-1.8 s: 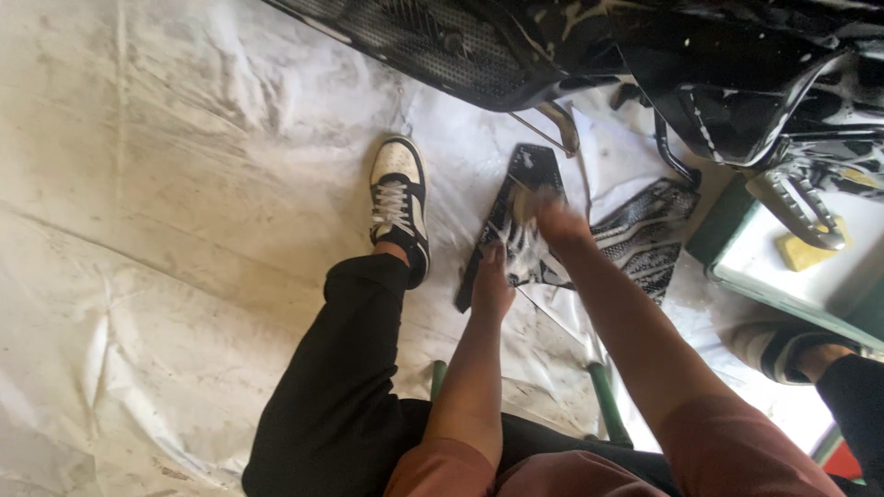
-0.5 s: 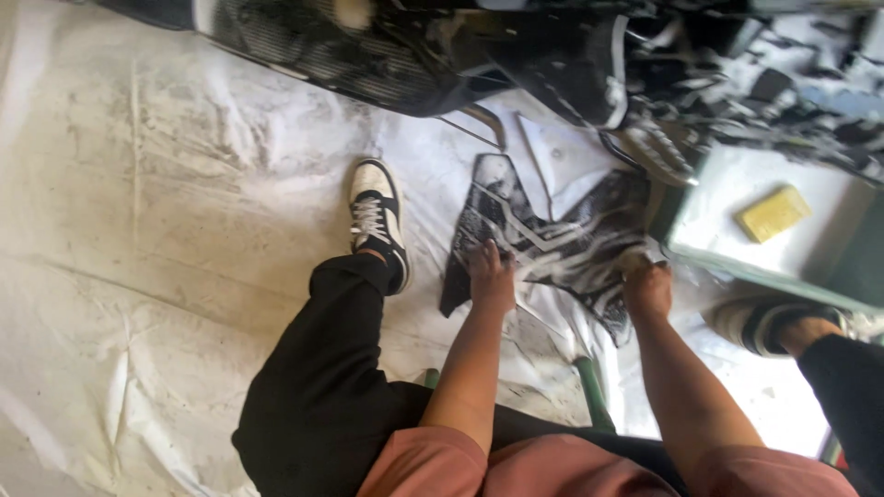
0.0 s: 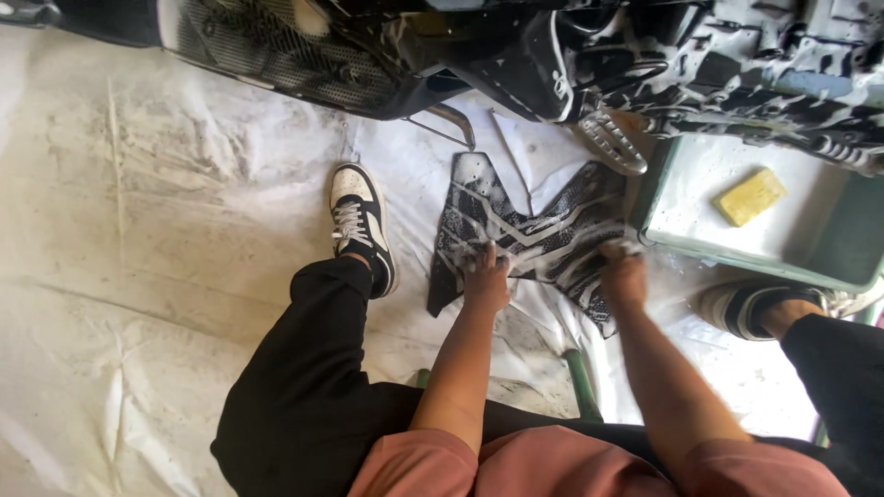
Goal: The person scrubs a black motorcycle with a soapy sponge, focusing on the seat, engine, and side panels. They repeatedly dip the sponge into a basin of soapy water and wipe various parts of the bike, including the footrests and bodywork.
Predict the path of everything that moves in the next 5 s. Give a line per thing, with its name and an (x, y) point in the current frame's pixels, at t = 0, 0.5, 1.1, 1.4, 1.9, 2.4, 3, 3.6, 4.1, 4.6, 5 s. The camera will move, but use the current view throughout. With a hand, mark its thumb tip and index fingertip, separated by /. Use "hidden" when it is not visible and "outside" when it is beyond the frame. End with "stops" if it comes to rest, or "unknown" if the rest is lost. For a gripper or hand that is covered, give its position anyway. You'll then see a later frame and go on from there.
tan scrubbing pad: (617, 250) (597, 258) (570, 283) (595, 296) (558, 228) (511, 213) (589, 240) (672, 202) (725, 217) (698, 213) (698, 213)
green rectangular plastic basin: (767, 207) (767, 207) (767, 207) (767, 207) (767, 207) (767, 207) (767, 207) (767, 207) (767, 207) (822, 180) (780, 192)
left hand: (508, 292)/(507, 259) (503, 294)/(508, 260) (498, 286)/(505, 258) (485, 279)/(485, 260) (453, 269)/(457, 260) (459, 259)/(462, 253) (503, 260)/(498, 245) (693, 228)/(675, 235) (693, 291)/(703, 253) (658, 268)/(669, 244) (636, 263)/(642, 254)
right hand: (610, 261)/(601, 256) (595, 254)/(587, 257) (575, 299)/(577, 291) (598, 306)/(605, 308) (548, 240)/(550, 230) (507, 226)/(507, 226) (578, 247)/(585, 240) (682, 236)/(682, 223) (739, 235)/(766, 220) (719, 262)/(715, 250) (698, 271)/(697, 262)

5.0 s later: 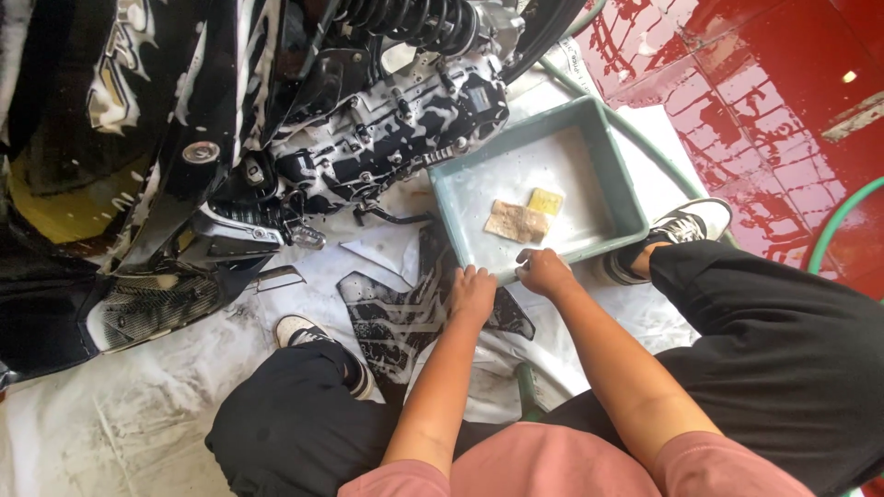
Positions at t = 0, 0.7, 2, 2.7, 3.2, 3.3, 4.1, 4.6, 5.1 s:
yellow sponge: (546, 203) (546, 203) (529, 228) (539, 124) outside outside (256, 2) (192, 79) (118, 107)
green rectangular plastic basin: (536, 191) (544, 231) (521, 220) stops
left hand: (487, 293)/(487, 284) (485, 339)/(478, 320) (516, 247)/(512, 229) (464, 137)/(456, 91) outside outside (115, 97)/(93, 84) (85, 96)/(60, 96) (60, 101)/(34, 102)
right hand: (520, 272)/(519, 266) (542, 273)/(563, 237) (517, 250)/(526, 221) (580, 77)/(534, 67) outside outside outside (174, 38)/(159, 24) (81, 103)/(77, 95)

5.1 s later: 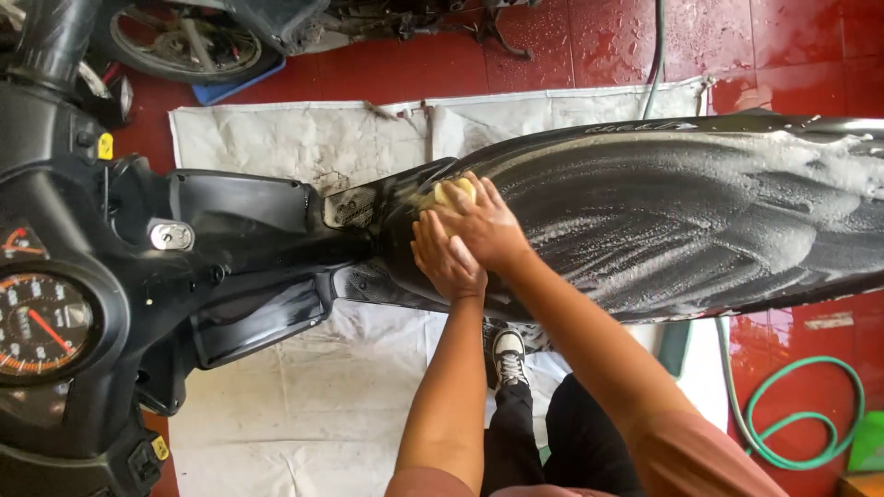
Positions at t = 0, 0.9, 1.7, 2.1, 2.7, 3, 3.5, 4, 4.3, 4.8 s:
yellow sponge: (457, 195) (790, 179) (512, 189) (649, 179) (516, 227) (447, 225) (605, 219) (657, 244) (770, 319) (761, 306)
left hand: (458, 229)/(432, 206) (479, 220)/(457, 201) (484, 232)/(444, 212) (438, 245)/(425, 228) (372, 249)/(382, 238) (388, 240)/(396, 220) (527, 248)/(519, 216) (598, 265)/(604, 233) (632, 274)/(630, 240) (713, 288)/(728, 252)
right hand: (457, 216)/(450, 197) (722, 193)/(758, 156) (484, 209)/(511, 169) (602, 186)/(630, 158) (498, 242)/(497, 215) (438, 235)/(437, 210) (576, 237)/(588, 212) (631, 259)/(629, 247) (721, 310)/(754, 305) (722, 297)/(760, 290)

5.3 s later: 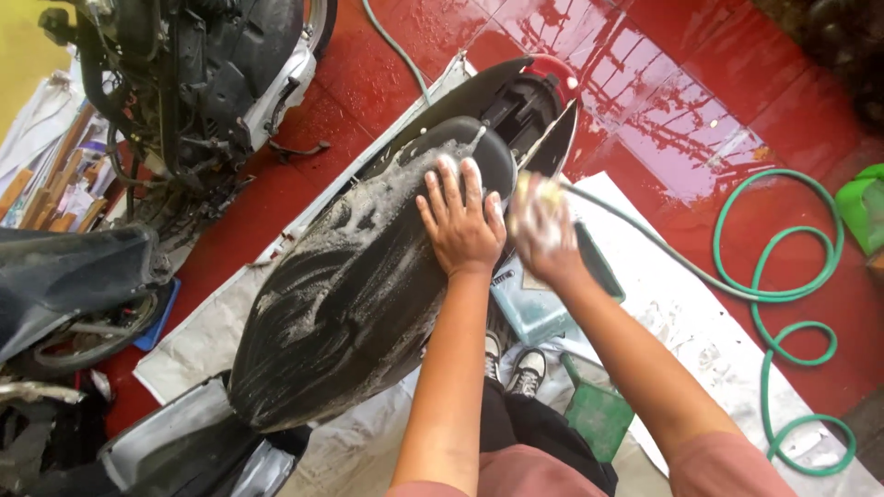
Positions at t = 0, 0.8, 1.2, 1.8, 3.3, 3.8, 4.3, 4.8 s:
yellow sponge: (541, 204) (596, 135) (610, 111) (473, 169) (437, 227) (418, 245) (416, 261) (405, 268)
left hand: (495, 197)/(469, 163) (514, 216)/(486, 183) (520, 218)/(487, 184) (445, 213)/(412, 212) (438, 274)/(404, 270) (431, 280)/(396, 280) (419, 298)/(402, 325) (423, 301)/(399, 322)
right hand: (525, 218)/(519, 195) (580, 141)/(615, 124) (581, 133)/(583, 121) (485, 180)/(476, 165) (441, 235)/(441, 238) (423, 256)/(412, 250) (423, 276)/(425, 271) (420, 273)/(416, 278)

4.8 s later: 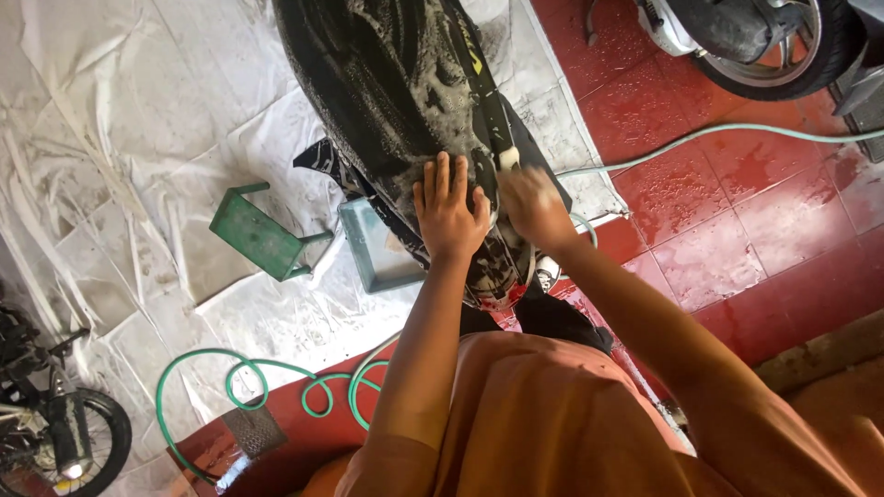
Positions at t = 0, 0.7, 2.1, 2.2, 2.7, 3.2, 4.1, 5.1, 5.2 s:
yellow sponge: (517, 179) (542, 222) (525, 253) (521, 253) (542, 278) (528, 260) (533, 174) (529, 123) (531, 133)
left hand: (478, 189)/(462, 158) (501, 186)/(480, 155) (529, 202)/(530, 167) (527, 203)/(528, 167) (531, 208)/(535, 170) (532, 211)/(535, 173) (484, 176)/(458, 157) stops
right hand: (507, 193)/(503, 187) (532, 230)/(530, 199) (516, 264)/(514, 254) (515, 266)/(512, 256) (530, 286)/(526, 268) (525, 269)/(515, 241) (516, 196)/(515, 165) (504, 152)/(512, 112) (502, 172)/(508, 135)

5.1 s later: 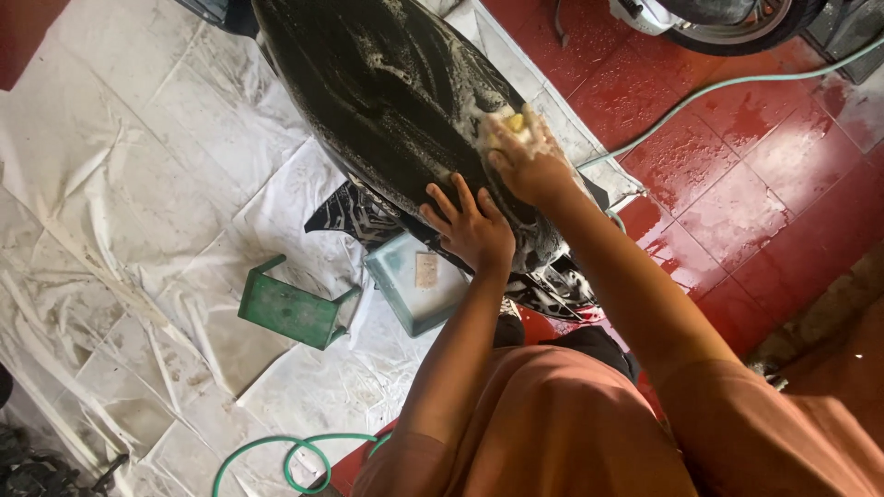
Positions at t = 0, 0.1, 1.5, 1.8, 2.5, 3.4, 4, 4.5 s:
yellow sponge: (512, 131) (519, 140) (549, 172) (578, 234) (596, 249) (626, 287) (653, 300) (582, 334)
left hand: (482, 191)/(455, 176) (483, 193)/(457, 177) (531, 207)/(513, 185) (529, 212)/(512, 190) (540, 212)/(518, 192) (582, 265)/(573, 233) (589, 304)/(580, 267) (562, 337)/(555, 312)
right hand: (496, 163)/(494, 124) (499, 182)/(496, 146) (555, 209)/(538, 186) (583, 234)/(575, 220) (611, 252)/(585, 235) (633, 286)/(622, 253) (651, 296)/(657, 280) (606, 319)/(573, 326)

